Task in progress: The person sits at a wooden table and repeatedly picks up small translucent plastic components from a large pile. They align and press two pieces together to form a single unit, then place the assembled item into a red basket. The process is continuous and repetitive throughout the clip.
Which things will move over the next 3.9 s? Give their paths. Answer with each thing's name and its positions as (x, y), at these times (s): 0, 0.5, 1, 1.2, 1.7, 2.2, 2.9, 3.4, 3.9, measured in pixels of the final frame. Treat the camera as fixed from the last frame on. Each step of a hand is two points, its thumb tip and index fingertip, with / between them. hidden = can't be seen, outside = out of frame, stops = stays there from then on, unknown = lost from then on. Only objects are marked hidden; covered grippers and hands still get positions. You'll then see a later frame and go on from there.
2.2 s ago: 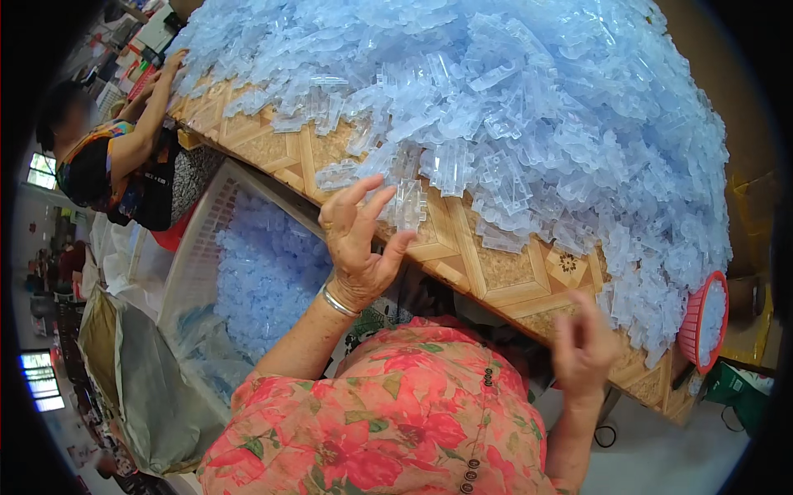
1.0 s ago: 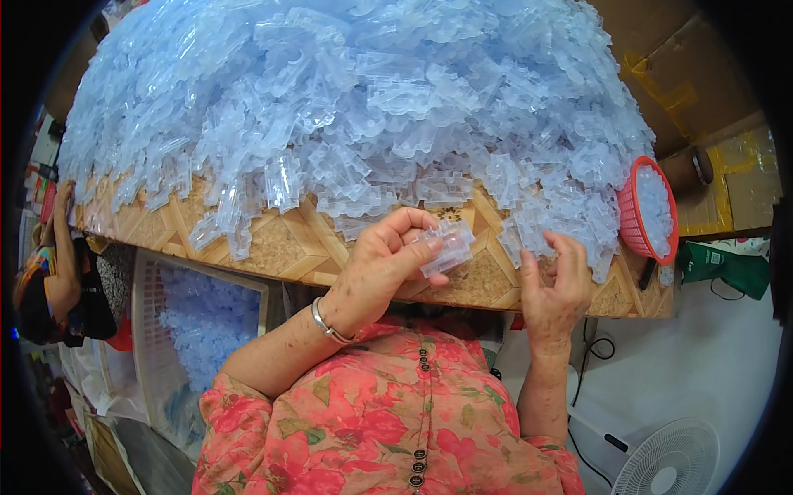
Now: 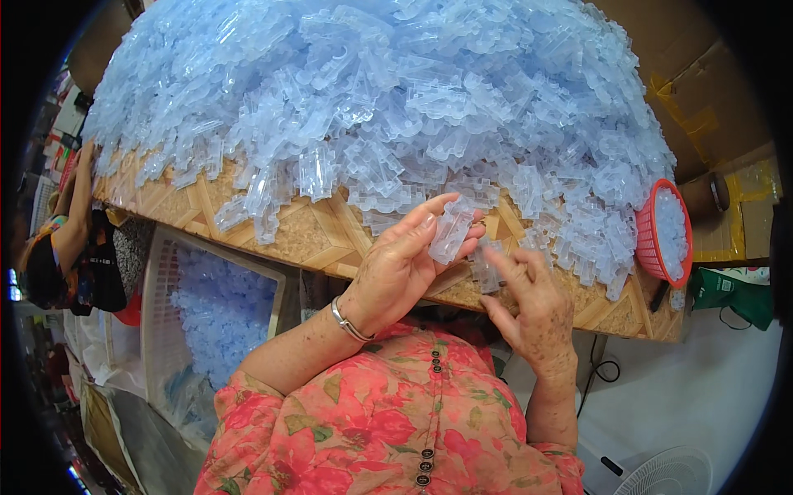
translucent plastic shell half: (451, 231) (452, 239) (487, 259) (487, 262) (489, 262) (494, 262) stops
translucent plastic shell half: (487, 266) (506, 249) (494, 264) (492, 265) (493, 266) (498, 266) stops
left hand: (431, 212)/(456, 195) (439, 229)/(461, 203) (475, 263)/(494, 221) (476, 271)/(493, 223) (480, 286)/(497, 224) (480, 279)/(497, 222) (475, 283)/(498, 232) (482, 283)/(499, 225) (483, 286)/(503, 227)
right hand: (491, 302)/(492, 255) (495, 283)/(518, 215) (464, 295)/(509, 230) (462, 297)/(507, 230) (456, 293)/(512, 233) (460, 287)/(520, 235) (467, 295)/(520, 235) (468, 286)/(520, 236) (463, 287)/(524, 234)

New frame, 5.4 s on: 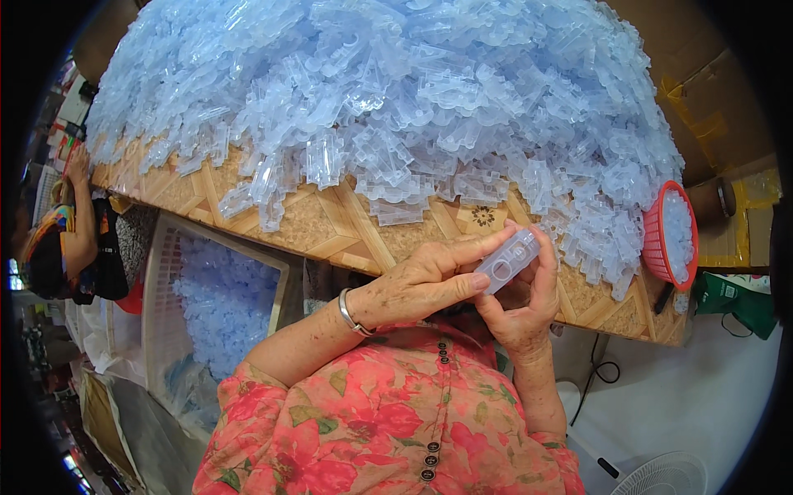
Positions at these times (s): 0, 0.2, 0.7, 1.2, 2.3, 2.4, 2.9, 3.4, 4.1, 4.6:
translucent plastic shell half: (507, 260) (504, 264) (511, 257) (509, 263) (506, 262) (506, 261) (504, 258) (505, 255) (509, 259) (490, 258)
translucent plastic shell half: (509, 262) (506, 266) (514, 260) (512, 266) (509, 265) (508, 264) (507, 261) (508, 258) (511, 262) (490, 261)
left hand: (484, 280)/(510, 232) (485, 289)/(507, 235) (496, 288)/(515, 222) (493, 270)/(514, 232) (492, 278)/(508, 234) (491, 275)/(507, 233) (492, 277)/(506, 230) (499, 285)/(511, 228) (501, 291)/(516, 229) (475, 269)/(494, 237)
right hand: (471, 287)/(529, 226) (473, 284)/(532, 229) (470, 280)/(539, 226) (474, 287)/(533, 229) (473, 287)/(535, 228) (471, 288)/(533, 225) (471, 287)/(529, 219) (468, 283)/(533, 219) (470, 284)/(535, 229) (495, 276)/(515, 248)

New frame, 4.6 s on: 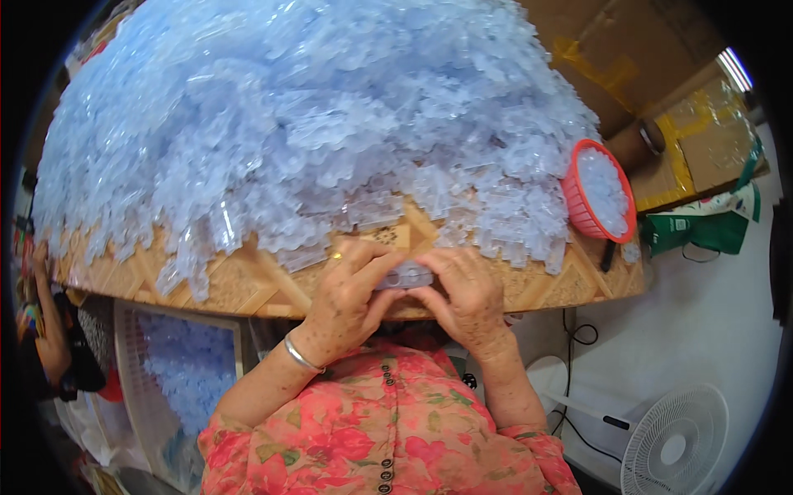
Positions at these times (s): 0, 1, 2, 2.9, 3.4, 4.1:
translucent plastic shell half: (405, 275) (402, 262) (411, 264) (415, 262) (411, 267) (408, 266)
translucent plastic shell half: (405, 277) (403, 265) (412, 266) (416, 264) (412, 269) (409, 267)
right hand: (417, 289)/(427, 258) (615, 191)/(618, 182) (445, 283)/(446, 258) (435, 267)/(436, 243) (421, 274)/(420, 251) (414, 273)/(410, 250)

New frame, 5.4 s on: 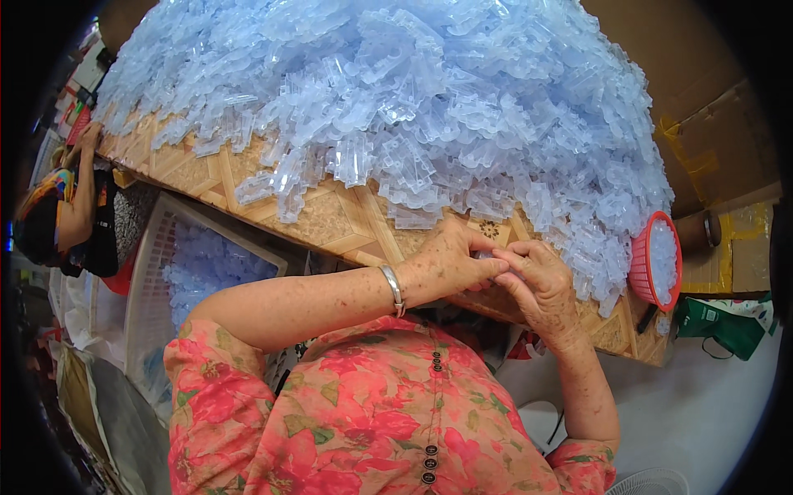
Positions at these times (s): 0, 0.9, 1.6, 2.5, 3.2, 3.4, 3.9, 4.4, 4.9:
translucent plastic shell half: (487, 257) (498, 274) hidden hidden hidden hidden hidden hidden hidden
translucent plastic shell half: (415, 218) (415, 218) (415, 218) (438, 236) (479, 257) (487, 255) (493, 257) (487, 247) (483, 242)
left hand: (504, 265)/(505, 256) (497, 267)/(500, 265) (206, 285)/(199, 250) (407, 232)/(418, 211) (470, 273)/(478, 241) (473, 264)/(476, 241) (476, 259)/(475, 248) (470, 249)/(482, 230) (467, 245)/(480, 226)
right hand: (501, 277)/(497, 253) (500, 271)/(500, 248) (506, 274)/(504, 261) (462, 252)/(465, 244) (515, 284)/(530, 269) (536, 292)/(554, 276) (534, 289)/(551, 275) (535, 292)/(559, 267) (549, 288)/(565, 265)

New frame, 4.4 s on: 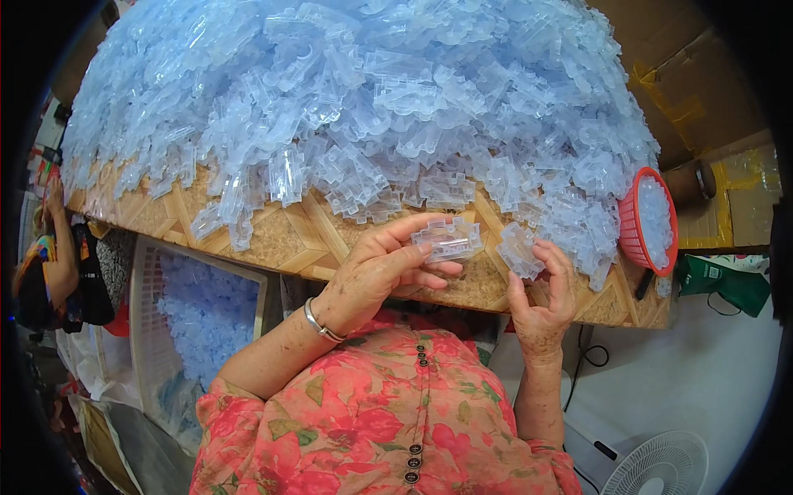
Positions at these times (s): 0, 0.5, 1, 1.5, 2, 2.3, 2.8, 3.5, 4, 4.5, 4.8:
translucent plastic shell half: (447, 239) (441, 235) (439, 231) (445, 230) (475, 246) (474, 250) (477, 252) (482, 255) stops
translucent plastic shell half: (520, 250) (527, 247) (491, 256) (502, 257) (480, 252) (479, 257) (481, 258) stops
left hand: (429, 245)/(444, 219) (423, 241)/(439, 215) (409, 220)/(435, 208) (415, 227)/(442, 208) (448, 255)/(465, 216) (451, 262)/(470, 219) (451, 267)/(472, 229) (456, 265)/(480, 230) (453, 276)/(476, 233) (471, 301)/(486, 227) (463, 289)/(486, 233)
right hand: (514, 275)/(536, 246) (529, 269)/(541, 244) (497, 289)/(499, 242) (476, 285)/(517, 217) (437, 282)/(503, 218) (437, 284)/(503, 219) (437, 282)/(505, 220) (439, 283)/(512, 233) (440, 294)/(514, 233) stops

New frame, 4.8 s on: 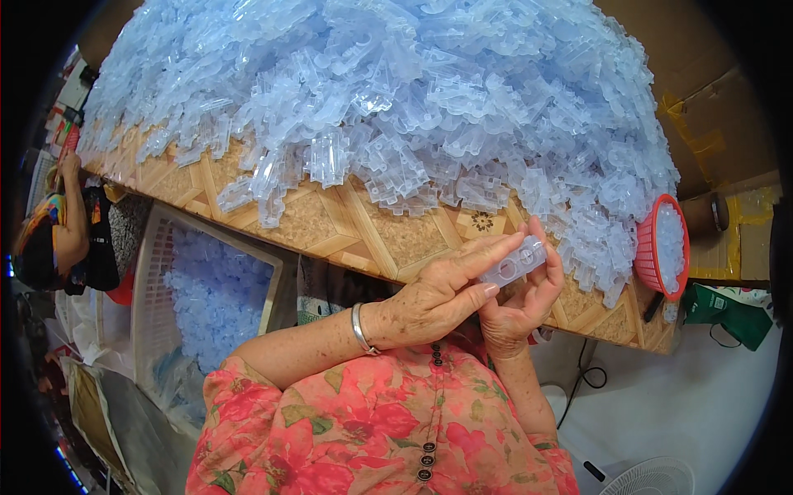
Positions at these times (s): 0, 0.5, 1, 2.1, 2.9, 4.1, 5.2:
translucent plastic shell half: (513, 262) (517, 264) (514, 266) (513, 265) (499, 260) (492, 254) (491, 256)
translucent plastic shell half: (515, 265) (520, 267) (517, 269) (515, 268) (499, 263) (492, 256) (491, 259)
small translucent plastic cap: hidden hidden hidden hidden hidden (670, 249) (534, 271)
left hand: (492, 290)/(519, 238) (490, 284)/(520, 240) (486, 275)/(512, 241) (489, 272)/(514, 243) (480, 272)/(502, 238) (479, 273)/(489, 235) (478, 272)/(491, 235)
right hand: (469, 290)/(543, 241) (470, 294)/(546, 241) (469, 296)/(548, 242) (465, 296)/(544, 242) (498, 276)/(514, 242) (662, 243)/(668, 241) (539, 280)/(541, 265)

